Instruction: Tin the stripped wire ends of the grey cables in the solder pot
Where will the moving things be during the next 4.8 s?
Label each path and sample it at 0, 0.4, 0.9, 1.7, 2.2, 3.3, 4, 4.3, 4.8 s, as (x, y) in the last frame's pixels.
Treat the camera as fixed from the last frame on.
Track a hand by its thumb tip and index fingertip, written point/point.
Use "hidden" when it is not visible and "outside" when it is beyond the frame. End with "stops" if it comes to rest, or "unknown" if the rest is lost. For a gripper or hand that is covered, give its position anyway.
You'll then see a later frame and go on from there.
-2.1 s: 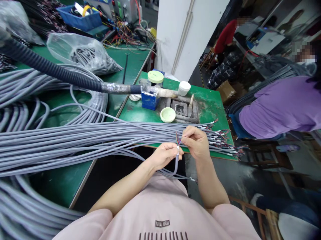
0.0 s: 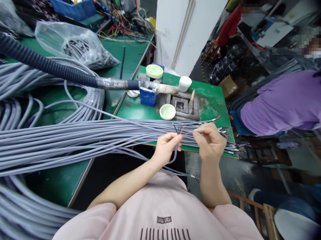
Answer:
grey cable with stripped wire ends: (175, 158) (175, 158) (175, 158) (174, 160) (171, 156) (176, 128) (171, 117) (169, 108) (170, 107)
left hand: (184, 135)/(181, 141) (186, 136)/(182, 145) (187, 138)/(183, 145) (178, 136)/(177, 141) (166, 127)/(168, 131) (168, 145)/(177, 134) (158, 135)/(163, 121) (154, 124)/(159, 116) (154, 123)/(159, 116)
right hand: (195, 131)/(193, 134) (185, 129)/(185, 130) (185, 129)/(184, 132) (175, 130)/(175, 130) (183, 124)/(179, 123) (171, 108)/(170, 107) (184, 92)/(183, 94) (187, 88)/(186, 92) (187, 93)/(185, 94)

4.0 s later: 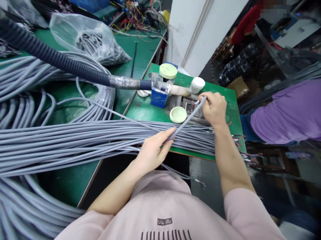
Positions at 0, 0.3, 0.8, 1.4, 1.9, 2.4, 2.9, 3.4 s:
grey cable with stripped wire ends: (185, 123) (182, 113) (182, 110) (204, 161) (197, 183) (196, 177) (193, 171) (197, 161)
left hand: (172, 142)/(178, 128) (167, 130)/(172, 121) (166, 128)/(171, 120) (191, 137)/(192, 139) (203, 146)/(196, 153) (205, 147)/(194, 148) (197, 141)/(190, 141) (199, 141)/(191, 139)
right hand: (200, 97)/(197, 98) (202, 91)/(200, 95) (200, 96)/(198, 97) (206, 137)/(203, 131) (195, 164)/(199, 161) (202, 153)/(197, 159) (199, 150)/(193, 154) (203, 130)/(205, 134)

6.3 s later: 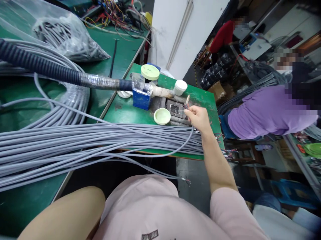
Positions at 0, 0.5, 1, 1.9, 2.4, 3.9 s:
grey cable with stripped wire ends: (180, 148) (187, 170) (183, 167) (169, 153) (171, 143) (175, 167)
right hand: (185, 110)/(187, 116) (193, 133)/(195, 141) (189, 131)/(191, 138) (166, 113)/(167, 115) (179, 109)/(180, 110) (175, 146)/(178, 132)

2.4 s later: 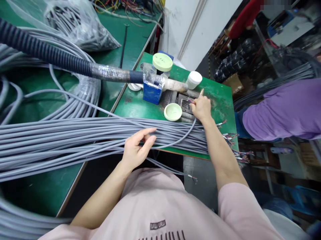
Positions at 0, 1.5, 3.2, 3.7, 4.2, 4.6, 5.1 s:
grey cable with stripped wire ends: (180, 140) (187, 169) hidden hidden hidden hidden hidden
grey cable with stripped wire ends: hidden hidden hidden (191, 155) (208, 163) (194, 197) (191, 211)
left hand: (154, 137)/(156, 130) (198, 139)/(190, 143) (179, 153)/(181, 148) (185, 155)/(183, 155) (195, 157)/(194, 148) (200, 163)/(195, 163) (185, 146)/(181, 144)
right hand: (191, 104)/(193, 105) (187, 146)/(191, 131) unknown

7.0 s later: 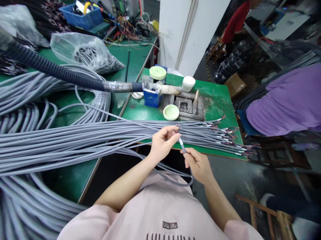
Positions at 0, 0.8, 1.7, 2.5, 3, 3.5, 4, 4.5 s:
grey cable with stripped wire ends: (188, 185) (184, 169) (187, 155) (195, 147) (195, 147) (197, 146) (191, 156) (178, 164)
left hand: (181, 134)/(179, 130) (188, 139)/(184, 140) (172, 140)/(173, 133) (171, 140)/(172, 132) (171, 139)/(173, 132) (171, 140)/(173, 132) (172, 140)/(173, 134) (171, 127)/(170, 128)
right hand: (186, 154)/(180, 154) (188, 139)/(186, 138) (171, 111)/(171, 111) (188, 102)/(190, 102) (188, 103)/(189, 103) (190, 101)/(191, 104) (187, 119)/(190, 124) (175, 130)/(173, 129)

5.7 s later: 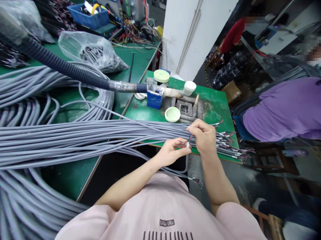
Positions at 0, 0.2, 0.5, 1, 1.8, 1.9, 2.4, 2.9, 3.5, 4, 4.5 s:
grey cable with stripped wire ends: (186, 168) (185, 167) (184, 164) (182, 164) (180, 167) (181, 167) (179, 163) (208, 143) (196, 140) (204, 130) (197, 122)
left hand: (194, 154)/(190, 152) (191, 152)/(185, 151) (190, 148)/(182, 147) (191, 150)/(184, 150) (181, 151)/(180, 151) (181, 151)/(180, 151) (172, 136)/(174, 138) (186, 163)/(193, 163) (183, 160)/(187, 161) (181, 157)/(186, 148) (180, 150)/(183, 134)
right hand: (192, 123)/(193, 130) (206, 117)/(204, 121) (182, 134)/(183, 134) (193, 123)/(194, 127) (182, 133)/(182, 134) (177, 137)/(177, 138) (181, 142)/(174, 140) (194, 106)/(189, 104) (178, 108)/(175, 108) (191, 96)/(188, 97) (194, 95)/(192, 96)

